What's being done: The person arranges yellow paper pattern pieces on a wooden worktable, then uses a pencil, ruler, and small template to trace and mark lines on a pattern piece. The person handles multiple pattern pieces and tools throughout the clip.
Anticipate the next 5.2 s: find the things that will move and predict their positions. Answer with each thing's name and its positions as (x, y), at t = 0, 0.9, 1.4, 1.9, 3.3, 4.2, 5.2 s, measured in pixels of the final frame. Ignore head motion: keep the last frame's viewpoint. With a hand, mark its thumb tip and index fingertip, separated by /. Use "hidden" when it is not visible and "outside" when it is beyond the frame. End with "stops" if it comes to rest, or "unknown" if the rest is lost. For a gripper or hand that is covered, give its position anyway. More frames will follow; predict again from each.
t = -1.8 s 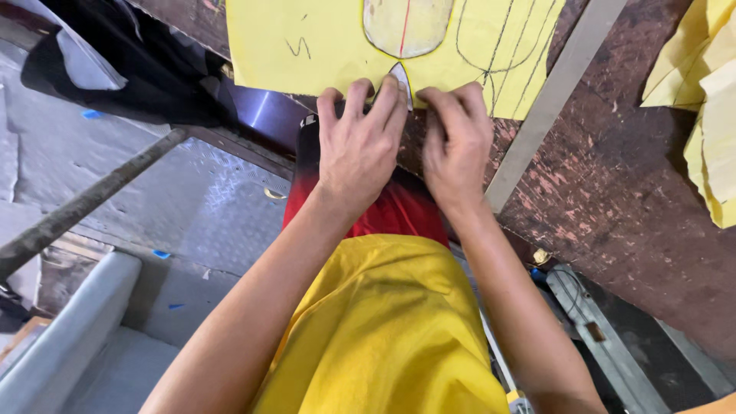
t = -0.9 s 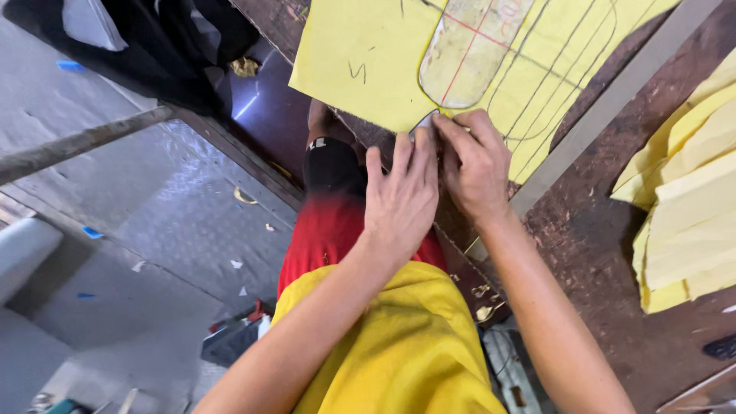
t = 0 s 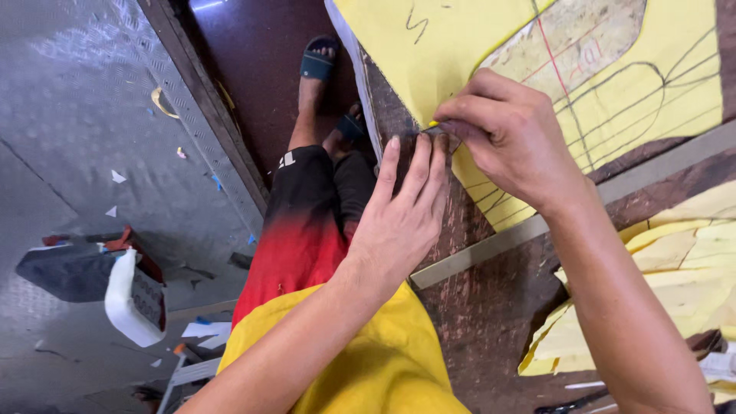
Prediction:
yellow pattern piece with traced ovals: (535, 52) (535, 52) (535, 52) (535, 52) (535, 52) (535, 52) outside
small white triangular template: (444, 138) (447, 131) (451, 125) (451, 121) (426, 193) (439, 164) outside
oval template with red cross lines: (558, 52) (558, 52) (558, 52) (558, 52) (558, 52) (497, 12) outside
small yellow marking crayon: (435, 124) (439, 116) (462, 106) (473, 102) hidden hidden hidden
left hand: (433, 206)/(435, 155) (432, 203)/(439, 149) (429, 200)/(437, 143) (427, 198)/(436, 142) (345, 245)/(379, 212) outside unknown
right hand: (453, 122)/(444, 110) (454, 118)/(450, 107) (477, 106)/(473, 99) (487, 102)/(484, 97) (437, 200)/(453, 178) (441, 194)/(451, 192) outside

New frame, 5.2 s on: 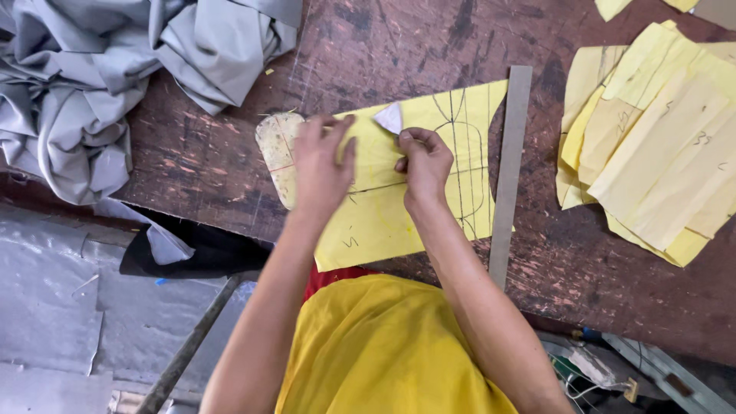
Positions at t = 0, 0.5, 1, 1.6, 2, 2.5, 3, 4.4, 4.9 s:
yellow pattern piece with traced ovals: (397, 182) (413, 168) (415, 156) (392, 52) (456, 52) (425, 189) (420, 192) stops
small white triangular template: (390, 118) (397, 110) (388, 100) outside outside (407, 247) (432, 251) (419, 243) (416, 241)
oval template with red cross lines: (282, 155) (288, 177) stops
long grey ruler strip: (509, 175) (509, 175) (509, 170) (501, 169) (525, 176) (545, 235) (557, 228) (542, 262) (542, 262)
small yellow marking crayon: hidden (464, 146) (538, 239) (541, 236) (565, 213) (594, 184) (580, 169) (580, 169) hidden
left hand: (348, 139)/(345, 113) (398, 122)/(391, 90) (386, 105)/(375, 91) outside (353, 31)/outside (420, 246)/(406, 239) (425, 279)/(430, 263) (404, 253)/(415, 233) (403, 250)/(412, 228)
right hand: (406, 136)/(407, 133) (436, 164)/(456, 141) (498, 246)/(531, 232) (512, 247)/(533, 230) (530, 242)/(543, 226) (573, 201)/(582, 183) (547, 201)/(553, 181) (427, 250)/(424, 238) (427, 250)/(425, 237)

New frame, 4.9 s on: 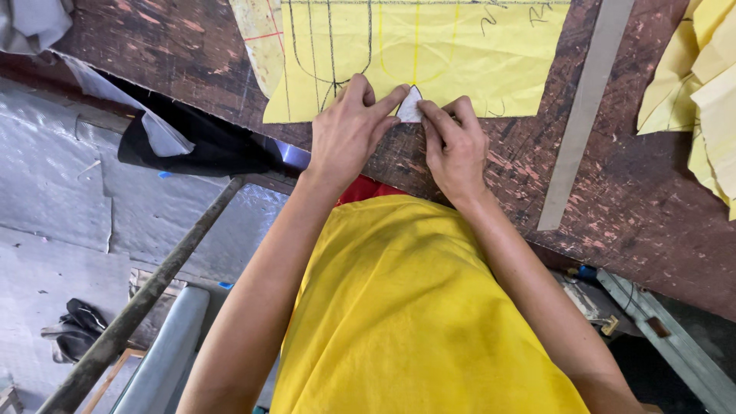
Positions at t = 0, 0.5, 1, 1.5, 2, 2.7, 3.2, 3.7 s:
left hand: (394, 121)/(406, 88) (396, 120)/(413, 93) stops
right hand: (426, 120)/(423, 102) (425, 119)/(423, 101) (443, 117)/(444, 102) (428, 124)/(425, 113) (428, 124)/(425, 111) (432, 124)/(429, 113) (433, 122)/(429, 111) (442, 110)/(447, 96)

